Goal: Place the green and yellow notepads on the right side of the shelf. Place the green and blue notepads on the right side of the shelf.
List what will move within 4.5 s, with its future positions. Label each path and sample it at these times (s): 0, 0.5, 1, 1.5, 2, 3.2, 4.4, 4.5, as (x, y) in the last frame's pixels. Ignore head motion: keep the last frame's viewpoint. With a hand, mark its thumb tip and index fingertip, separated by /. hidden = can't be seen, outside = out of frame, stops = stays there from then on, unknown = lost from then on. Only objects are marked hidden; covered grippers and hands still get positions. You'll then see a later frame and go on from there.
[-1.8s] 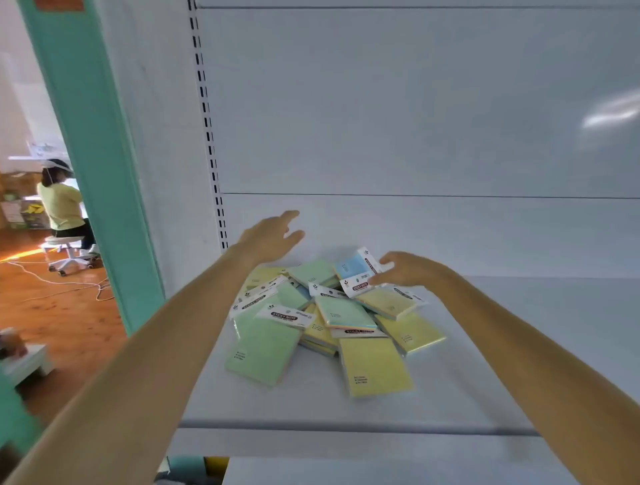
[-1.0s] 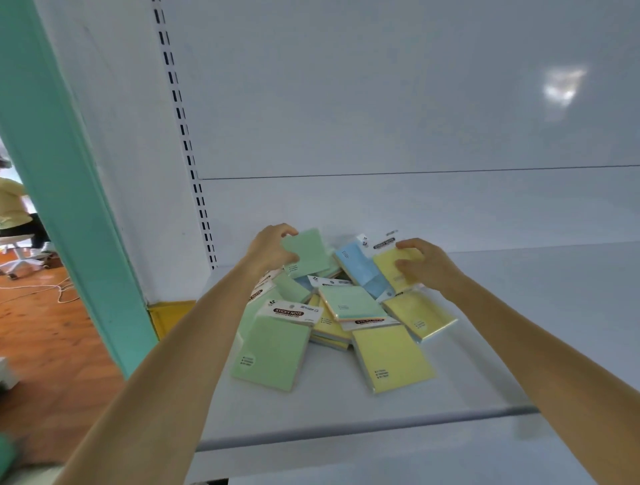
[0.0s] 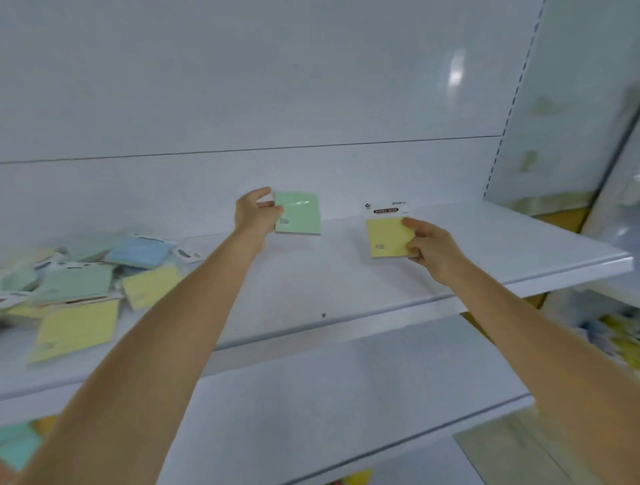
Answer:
green notepad: (297, 213) (428, 205) (451, 206) (453, 209) (457, 212) (449, 211) stops
yellow notepad: (390, 235) (496, 219) (496, 198) (484, 207) stops
left hand: (281, 209)/(270, 191) (414, 203)/(403, 189) (439, 204)/(422, 193) (441, 208)/(429, 199) (459, 213)/(441, 211) (436, 197)/(420, 188) (0, 268)/outside (8, 258)/outside
right hand: (410, 249)/(400, 224) (521, 227)/(509, 209) (521, 200)/(507, 189) (490, 204)/(485, 198) (488, 210)/(483, 209) (468, 206)/(456, 193) (141, 247)/(153, 236) (131, 249)/(155, 240)

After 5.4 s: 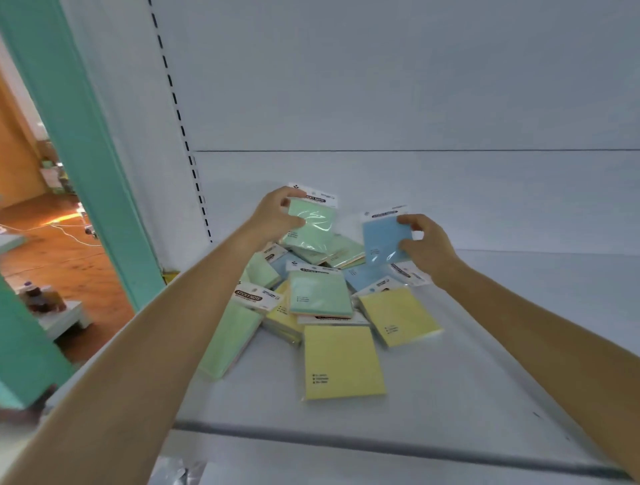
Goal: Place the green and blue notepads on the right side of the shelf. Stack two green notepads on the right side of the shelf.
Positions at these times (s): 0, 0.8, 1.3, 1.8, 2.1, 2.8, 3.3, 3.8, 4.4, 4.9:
green notepad: (310, 224) outside outside outside outside outside outside outside stops
blue notepad: (386, 236) outside outside outside outside outside stops
left hand: (303, 222)/(306, 194) outside/(639, 208) outside outside outside outside outside outside (504, 304)/(457, 279) (299, 253)/(284, 239)
right hand: (409, 243)/(399, 217) outside outside outside outside outside outside outside (622, 403)/(557, 348) (378, 266)/(367, 247)

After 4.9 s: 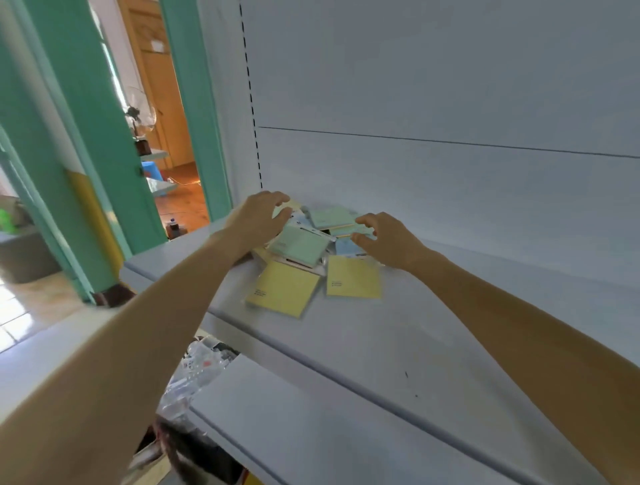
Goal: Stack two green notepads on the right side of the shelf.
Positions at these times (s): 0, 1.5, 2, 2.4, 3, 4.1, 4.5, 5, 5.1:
green notepad: hidden (324, 201) (461, 223) outside outside outside outside outside outside
green notepad: (333, 217) (371, 233) (553, 280) outside outside outside hidden hidden hidden
left hand: (288, 209)/(285, 199) (317, 188)/(327, 176) (446, 216)/(455, 196) outside outside outside outside outside outside
right hand: (352, 236)/(357, 221) (390, 230)/(383, 219) (601, 311)/(596, 262) outside outside outside outside outside outside

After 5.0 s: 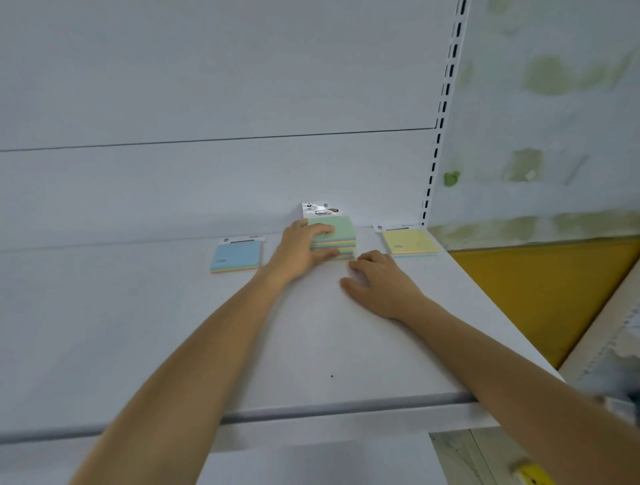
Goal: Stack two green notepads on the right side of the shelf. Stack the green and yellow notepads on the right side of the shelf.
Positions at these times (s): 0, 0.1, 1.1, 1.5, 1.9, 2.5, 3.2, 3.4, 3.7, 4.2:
green notepad: outside outside outside outside outside outside (50, 254) (151, 261) (221, 254) (306, 209)
yellow notepad: outside outside outside outside outside outside (93, 315) (198, 331) (279, 316) (410, 256)
left hand: (345, 255)/(332, 232) (343, 250)/(328, 223) outside outside outside outside outside/(1, 224) (91, 270)/(108, 232) (172, 262)/(186, 225) (276, 214)/(283, 183)
right hand: (342, 278)/(348, 269) (342, 278)/(347, 260) outside outside outside outside (91, 339)/(95, 285) (204, 360)/(207, 302) (298, 338)/(291, 288) (432, 274)/(435, 237)

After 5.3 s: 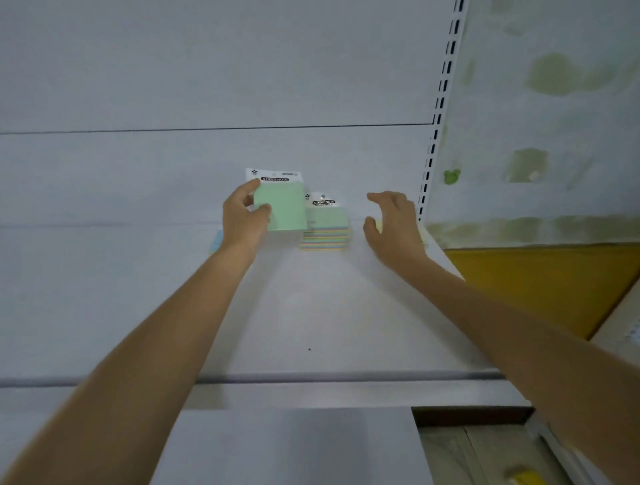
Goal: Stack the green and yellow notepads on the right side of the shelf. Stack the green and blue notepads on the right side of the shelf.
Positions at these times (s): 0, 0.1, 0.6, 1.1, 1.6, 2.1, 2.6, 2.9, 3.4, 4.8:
green notepad: (280, 204) (275, 204) (320, 206) (328, 214) (318, 213) stops
left hand: (263, 205)/(257, 179) (258, 205)/(252, 178) (308, 203)/(305, 187) (336, 219)/(316, 212) (200, 208)/(191, 194) outside outside outside outside outside
right hand: (372, 218)/(370, 195) (337, 233)/(332, 212) (287, 284)/(291, 262) (288, 283)/(292, 261) (238, 279)/(240, 250) outside outside outside outside outside

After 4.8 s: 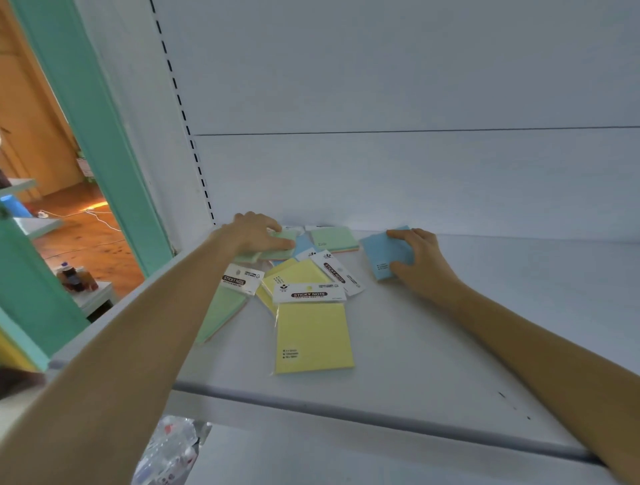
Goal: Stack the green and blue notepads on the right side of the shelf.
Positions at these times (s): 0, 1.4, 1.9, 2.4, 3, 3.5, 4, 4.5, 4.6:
green notepad: (279, 241) (498, 210) outside outside outside outside outside outside outside
blue notepad: (387, 253) (579, 284) outside outside outside stops
left hand: (294, 244)/(280, 230) (457, 210)/(461, 175) outside outside outside outside outside outside outside/(634, 256)
right hand: (393, 261)/(387, 229) (627, 304)/(595, 256) outside outside outside outside outside outside outside

